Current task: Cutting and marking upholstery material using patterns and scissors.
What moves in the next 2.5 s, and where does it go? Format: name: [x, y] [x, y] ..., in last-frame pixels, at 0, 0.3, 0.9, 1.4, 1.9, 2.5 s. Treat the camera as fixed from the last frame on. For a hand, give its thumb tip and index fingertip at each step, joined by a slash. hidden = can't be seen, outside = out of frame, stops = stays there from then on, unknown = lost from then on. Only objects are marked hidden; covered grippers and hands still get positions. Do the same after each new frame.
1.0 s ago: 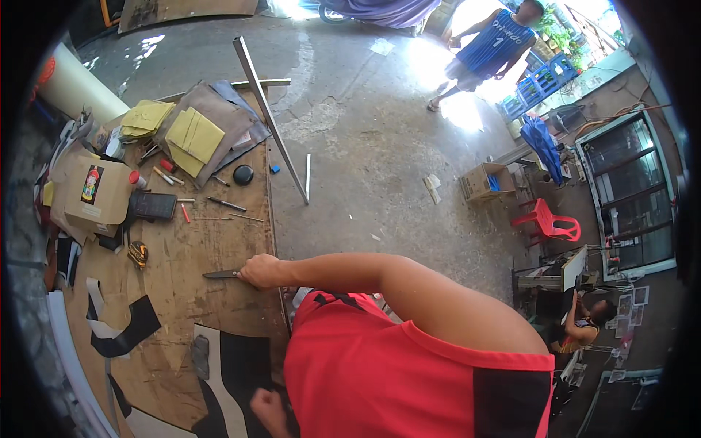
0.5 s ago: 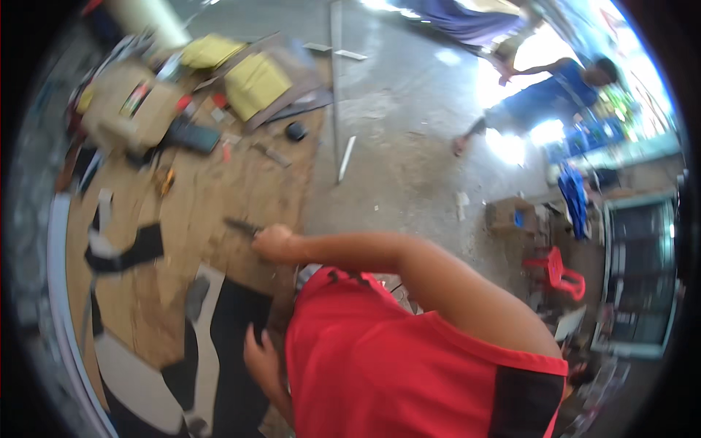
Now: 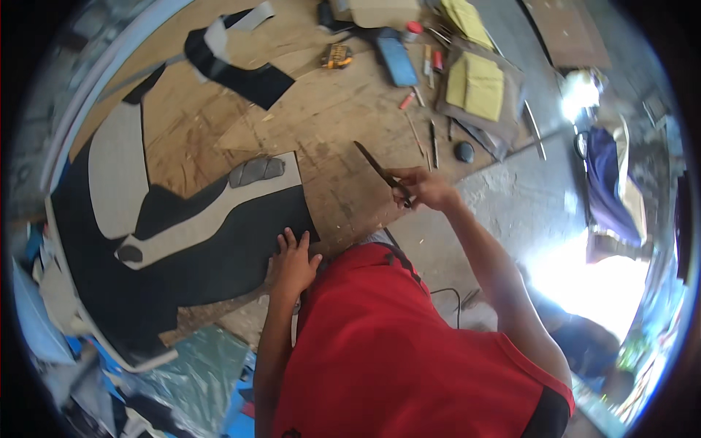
black-handled scissors: [389, 178] [345, 118] [297, 115] [298, 120] [298, 122] [300, 132]
left hand: [313, 255]/[301, 237] [334, 225]/[326, 224] [308, 156]/[313, 151] [302, 155]/[309, 150] stops
right hand: [401, 194]/[383, 172] [380, 122]/[349, 118] [304, 85]/[296, 111] [303, 87]/[297, 112] [301, 90]/[296, 114] [303, 100]/[298, 124]

